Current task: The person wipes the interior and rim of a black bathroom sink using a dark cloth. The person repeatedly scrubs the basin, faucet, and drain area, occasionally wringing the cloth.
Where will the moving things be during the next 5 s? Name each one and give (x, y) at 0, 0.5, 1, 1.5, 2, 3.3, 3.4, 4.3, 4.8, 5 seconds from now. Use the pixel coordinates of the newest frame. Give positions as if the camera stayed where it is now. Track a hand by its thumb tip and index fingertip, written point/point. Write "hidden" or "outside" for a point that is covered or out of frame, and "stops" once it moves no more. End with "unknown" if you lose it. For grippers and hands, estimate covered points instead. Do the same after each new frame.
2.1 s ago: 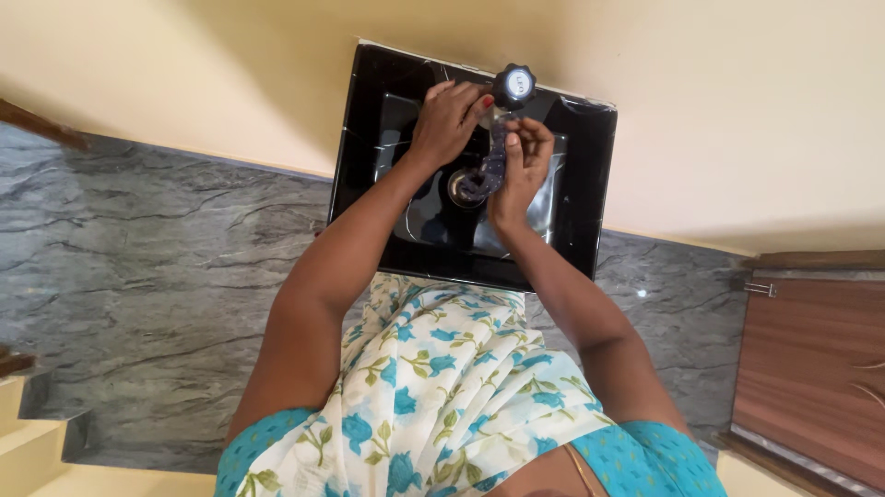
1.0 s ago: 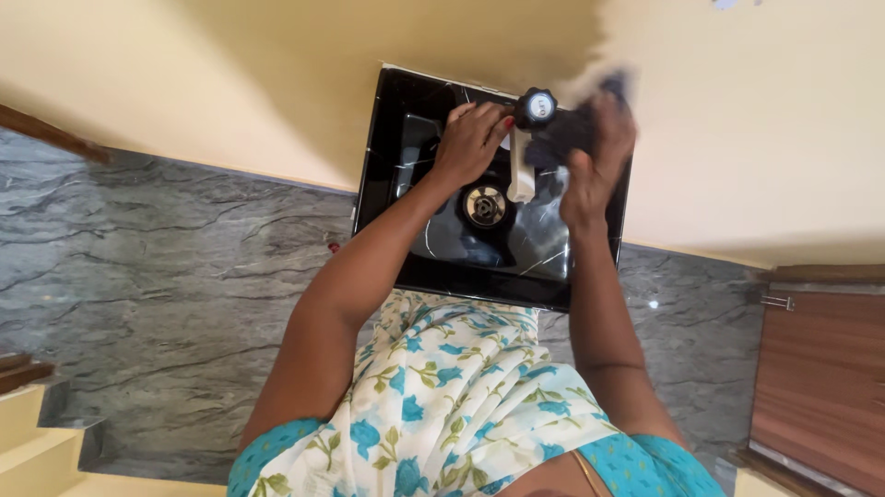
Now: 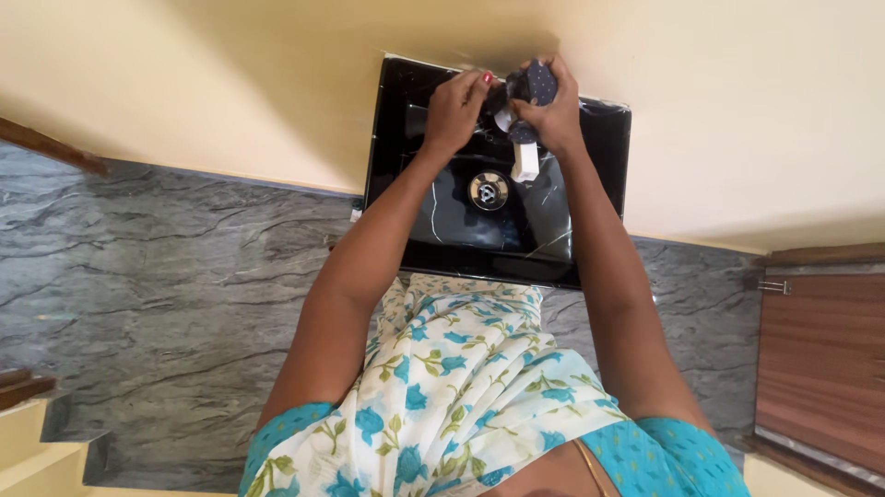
dark blue dotted cloth: (534, 94) (558, 145) (557, 121) (519, 84) (506, 84) (470, 97) (472, 96) (564, 105) (608, 111) (596, 108)
left hand: (487, 75)/(489, 79) (488, 78)/(492, 84) (467, 66)/(482, 66) (468, 61)/(475, 53) (462, 64)/(469, 51) (439, 65)/(446, 52) (440, 62)/(449, 52) (520, 140)/(521, 84) (516, 150)/(522, 91) (520, 148)/(523, 90)
right hand: (509, 105)/(529, 72) (544, 128)/(548, 108) (548, 125)/(546, 106) (518, 45)/(483, 56) (561, 120)/(548, 112) (436, 131)/(433, 90) (438, 132)/(433, 91) (553, 123)/(564, 89) (575, 127)/(629, 103) (562, 151)/(598, 101)

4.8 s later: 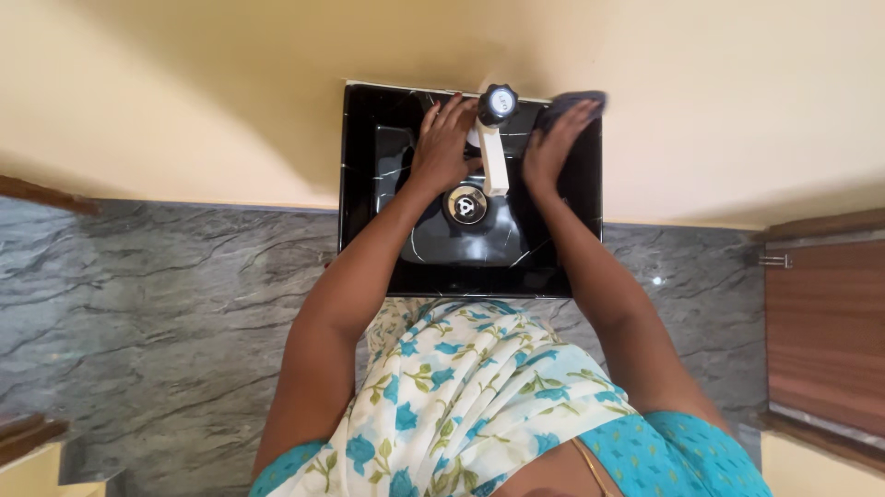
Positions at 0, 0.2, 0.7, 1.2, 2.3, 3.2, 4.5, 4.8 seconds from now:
dark blue dotted cloth: (570, 110) (557, 109) (546, 119) (523, 238) (571, 143) (583, 153) (648, 205) (627, 222)
left hand: (481, 162)/(478, 104) (485, 160)/(479, 103) (483, 165)/(478, 113) (482, 166)/(473, 116) (468, 166)/(457, 127) (560, 171)/(560, 164) (619, 187)/(624, 178) (605, 187)/(622, 157)
right hand: (540, 131)/(588, 101) (531, 155)/(558, 102) (557, 141)/(552, 123) (538, 239)/(518, 217) (565, 148)/(573, 131) (579, 155)/(608, 125) (681, 207)/(709, 177) (667, 215)/(685, 186)

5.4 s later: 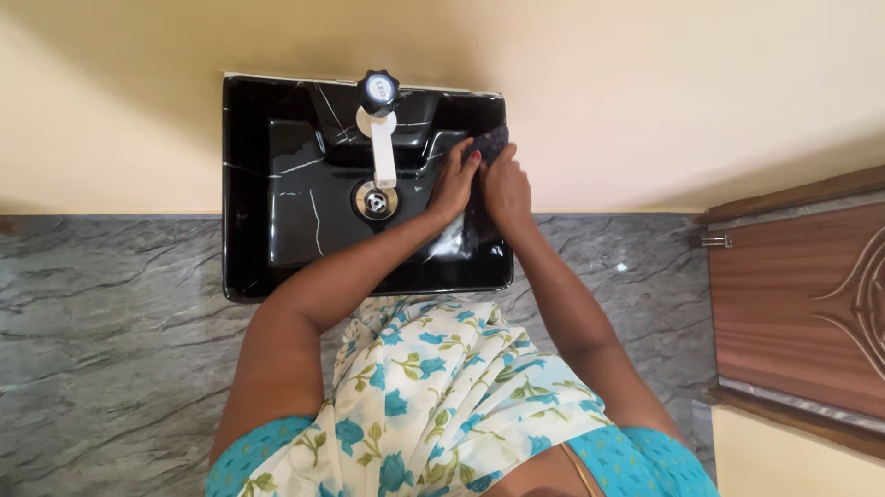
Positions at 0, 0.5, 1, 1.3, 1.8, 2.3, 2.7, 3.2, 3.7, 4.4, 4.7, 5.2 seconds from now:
dark blue dotted cloth: (488, 149) (486, 122) (495, 218) (496, 178) (491, 138) (493, 220) (489, 232) (489, 144) (498, 170) (509, 220) (507, 179) (495, 159)
left hand: (474, 155)/(469, 142) (482, 159)/(473, 140) (488, 177)/(479, 158) (484, 171)/(475, 154) (482, 167)/(473, 150) (483, 166)/(471, 151) (484, 169)/(475, 156) (481, 174)/(470, 157) (481, 172)/(471, 155) (493, 176)/(491, 167) (491, 177)/(473, 154) (483, 174)/(468, 155)
right hand: (482, 162)/(509, 155) (489, 132)/(514, 120) (488, 229)/(514, 213) (490, 175)/(511, 170) (493, 116)/(513, 104) (492, 208)/(517, 189) (492, 230)/(519, 214) (492, 137)/(518, 120) (490, 183)/(512, 168) (528, 235)/(551, 207) (490, 183)/(519, 139) (492, 134)/(505, 140)

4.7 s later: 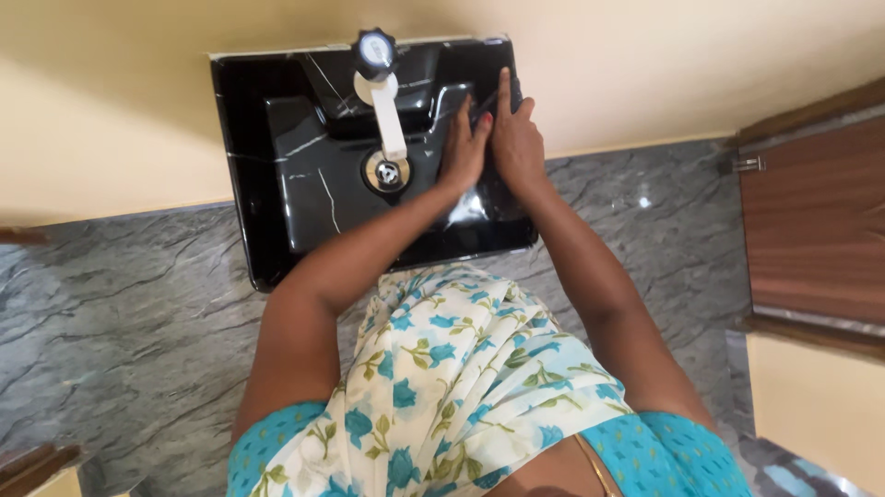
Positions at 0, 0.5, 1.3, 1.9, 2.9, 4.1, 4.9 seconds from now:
dark blue dotted cloth: (506, 117) (491, 97) (498, 194) (482, 89) (489, 135) (485, 205) (466, 67)
left hand: (488, 117)/(466, 94) (479, 114)/(461, 95) (481, 119)/(471, 104) (476, 120)/(460, 103) (478, 126)/(465, 111) (467, 121)/(452, 107) (470, 111)/(448, 90)
right hand: (488, 124)/(515, 69) (485, 68)/(500, 73) (494, 194)/(517, 163) (482, 80)/(495, 75) (478, 147)/(516, 99) (486, 217)/(528, 154) (464, 70)/(487, 61)

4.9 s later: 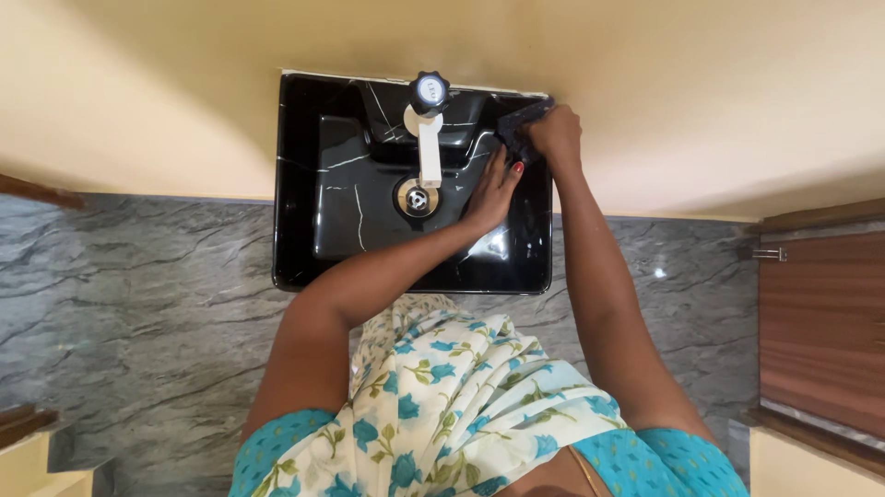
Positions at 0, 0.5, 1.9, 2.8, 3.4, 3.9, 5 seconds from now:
dark blue dotted cloth: (521, 127) (552, 183) (417, 222) (388, 192) (397, 213) (428, 228) (468, 262)
left hand: (519, 166)/(501, 144) (575, 229)/(559, 182) (413, 211)/(407, 198) (369, 163)/(358, 155) (366, 246)/(371, 238) (386, 238)/(384, 202) (280, 246)/(247, 203)
right hand: (520, 129)/(541, 125) (553, 193)/(567, 193) (418, 214)/(414, 193) (406, 189)/(420, 168) (451, 245)/(436, 239) (394, 259)/(400, 232) (439, 286)/(439, 257)

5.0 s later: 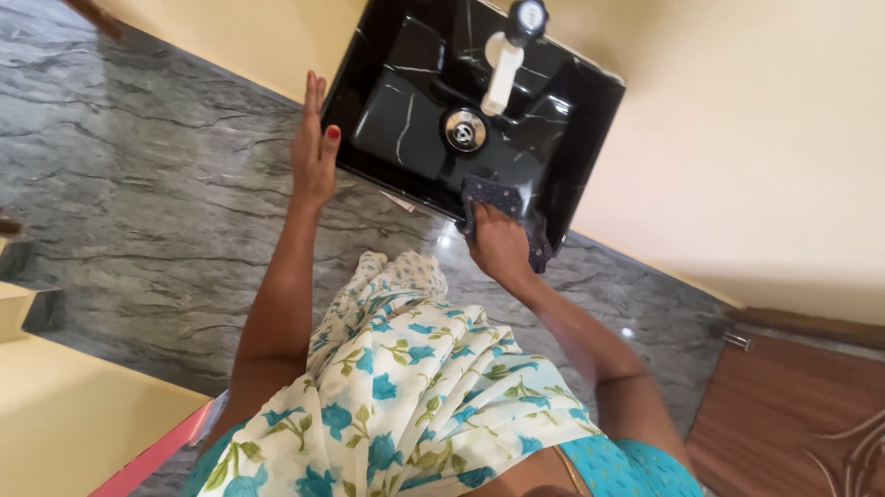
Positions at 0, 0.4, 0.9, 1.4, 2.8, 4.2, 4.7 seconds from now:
dark blue dotted cloth: (503, 214) (388, 171) (386, 140) (417, 32) outside (461, 25) (508, 9)
left hand: (332, 130)/(306, 74) (278, 113)/(316, 75) (313, 112)/(335, 91) (346, 92)/(330, 53) (449, 97)/(413, 31) (454, 103)/(422, 37) (456, 106)/(423, 39)
right hand: (467, 229)/(476, 200) (384, 212)/(357, 174) (364, 162)/(363, 148) (398, 7)/(407, 7) (431, 22)/outside (438, 59)/(455, 21) (470, 52)/(487, 10)

